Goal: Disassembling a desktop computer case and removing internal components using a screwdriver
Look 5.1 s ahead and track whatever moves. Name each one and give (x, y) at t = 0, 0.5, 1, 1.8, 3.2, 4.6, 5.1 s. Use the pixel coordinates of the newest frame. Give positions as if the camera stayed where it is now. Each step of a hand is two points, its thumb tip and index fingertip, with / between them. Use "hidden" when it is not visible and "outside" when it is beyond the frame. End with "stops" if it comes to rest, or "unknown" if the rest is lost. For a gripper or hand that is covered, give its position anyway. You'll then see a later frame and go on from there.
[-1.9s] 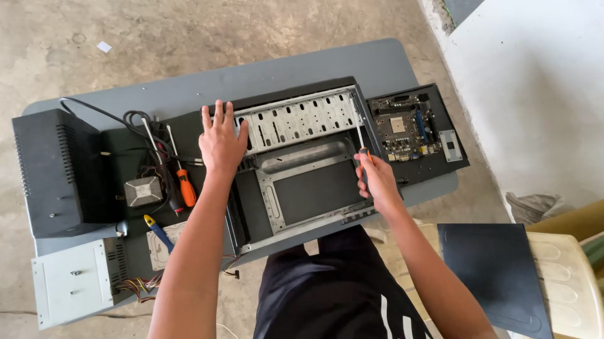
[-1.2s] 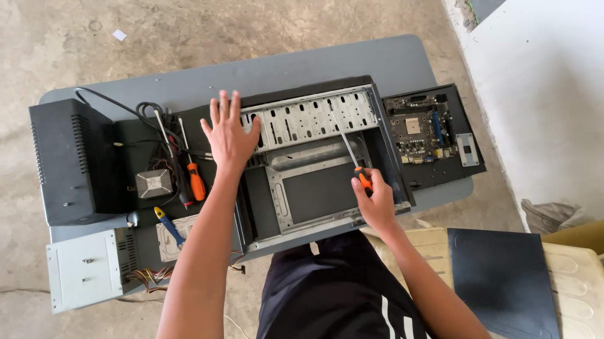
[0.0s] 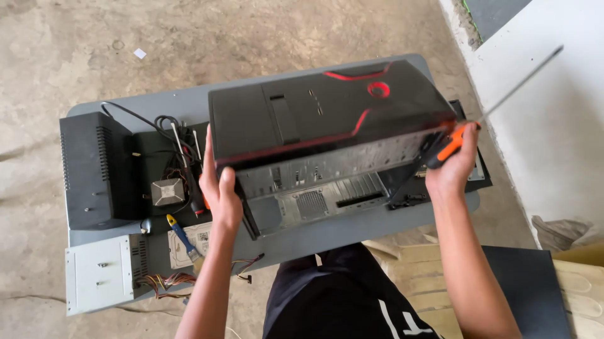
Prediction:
black computer case with red trim: (328, 146) (335, 177) (336, 176) (328, 168) (317, 173) (347, 173) (352, 161)
long screwdriver with orange and black handle: (481, 120) (500, 170) (497, 170) (414, 239) hidden (413, 278) (403, 202)
left hand: (227, 166)/(207, 127) (192, 206)/(211, 170) (230, 208)/(210, 161) (256, 140)/(238, 118) (313, 270)/(267, 233) (254, 107)/(261, 121) (254, 172)/(224, 138)
right hand: (474, 125)/(458, 129) (484, 175)/(475, 184) (482, 176)/(474, 183) (412, 225)/(402, 241) (359, 183)/(342, 184) (413, 259)/(408, 257) (377, 249)/(377, 244)

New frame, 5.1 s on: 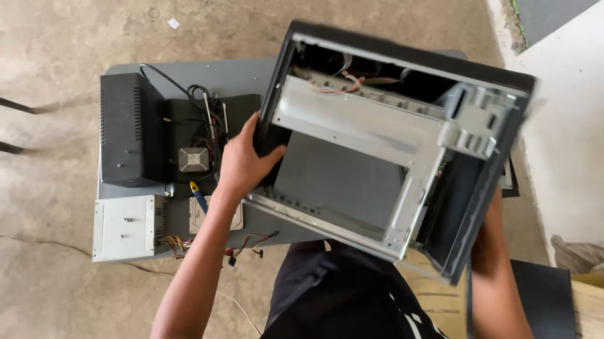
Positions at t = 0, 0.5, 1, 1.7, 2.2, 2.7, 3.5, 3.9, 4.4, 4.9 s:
black computer case with red trim: (382, 151) (338, 164) (344, 162) (344, 167) stops
long screwdriver with orange and black handle: (424, 200) (424, 131) (448, 150) (328, 228) (330, 225) (402, 154) (405, 158) (410, 155) (405, 161) (412, 154)
left hand: (283, 149)/(257, 112) (262, 197)/(248, 165) (275, 189)/(256, 167) (258, 241)/(257, 237) (232, 223)/(233, 210) (294, 101)/(278, 85) (298, 107)/(280, 95) stops
right hand: (391, 243)/(390, 238) (403, 163)/(407, 156) (435, 147)/(436, 150) (331, 235)/(340, 230) (329, 240)/(338, 228) (397, 167)/(398, 168) (402, 164)/(400, 168) (415, 155)/(402, 162) (408, 160)/(398, 166) (420, 156)/(404, 161)

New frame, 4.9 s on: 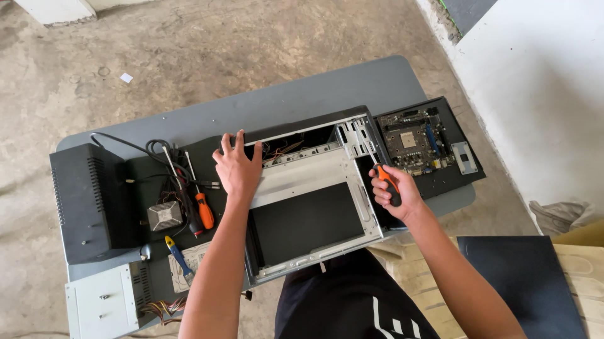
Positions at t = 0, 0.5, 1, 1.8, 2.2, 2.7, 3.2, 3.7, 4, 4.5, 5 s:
long screwdriver with orange and black handle: (377, 165) (377, 165) (379, 166) (378, 168) (380, 167) (377, 168) (379, 164) (384, 163) (381, 163) (391, 153) (388, 150)
left hand: (260, 145)/(241, 135) (260, 145)/(241, 135) (260, 144)/(241, 135) (260, 144)/(242, 135) (262, 148)/(242, 135) (256, 159)/(242, 135) (258, 159)/(242, 135) (263, 156)/(243, 131) (369, 272)/(358, 235) (360, 245)/(353, 231) (360, 240)/(353, 227)
right hand: (384, 165)/(371, 172) (375, 173)/(373, 177) (380, 171)/(375, 175) (380, 170)/(373, 176) (385, 164)/(374, 173) (379, 166)/(371, 173) (374, 171)/(374, 177) (382, 170)/(387, 167) (382, 170)/(381, 173) (391, 163)/(394, 147) (389, 159)/(390, 144)

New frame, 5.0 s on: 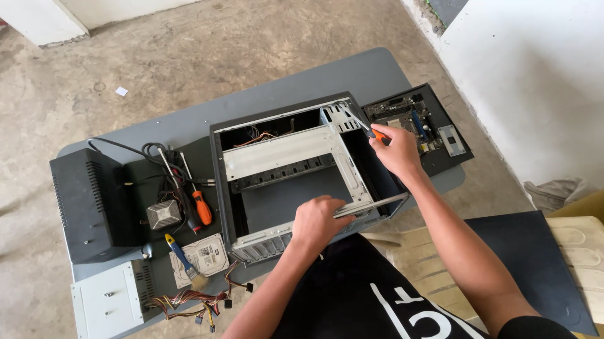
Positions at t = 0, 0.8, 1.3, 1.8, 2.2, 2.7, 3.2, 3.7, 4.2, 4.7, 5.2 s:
long screwdriver with orange and black handle: (371, 131) (372, 132) (373, 134) (373, 134) (370, 141) (362, 154) stops
left hand: (351, 219)/(343, 208) (350, 222)/(344, 211) (350, 222)/(345, 212) (352, 225)/(344, 213) (353, 229)/(345, 218) (355, 237)/(347, 225) stops
right hand: (372, 140)/(372, 125) (374, 143)/(374, 129) (376, 145)/(376, 131) (376, 145)/(376, 131) (369, 148)/(373, 144) (359, 161)/(358, 170) (369, 161)/(364, 165) (366, 168)/(368, 166) (370, 160)/(376, 154) (369, 154)/(366, 168) (370, 151)/(368, 172)

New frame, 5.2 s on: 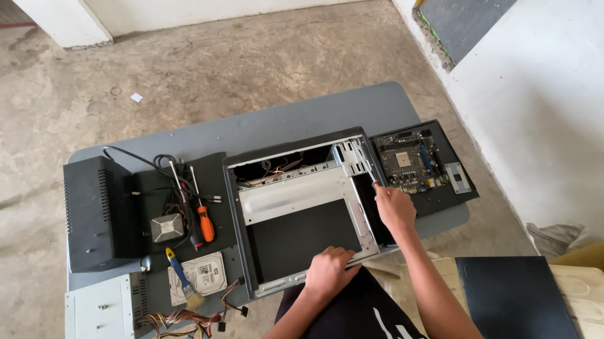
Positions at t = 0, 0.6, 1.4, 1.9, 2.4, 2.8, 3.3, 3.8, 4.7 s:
right hand: (380, 184)/(377, 205) (371, 193)/(380, 192) (385, 190)/(385, 202) (374, 194)/(382, 188) (374, 192)/(379, 183) (376, 190)/(380, 182) (376, 192)/(378, 184) (374, 194)/(377, 185) (377, 189)/(377, 186)

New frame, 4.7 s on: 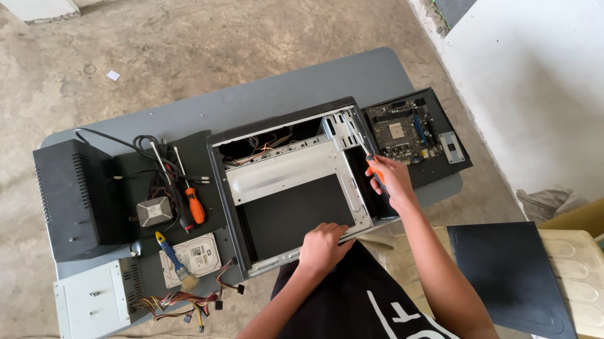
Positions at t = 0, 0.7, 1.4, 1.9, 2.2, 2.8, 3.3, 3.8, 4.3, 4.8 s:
left hand: (353, 242)/(346, 231) (323, 143)/(321, 132) (320, 118)/(301, 114) stops

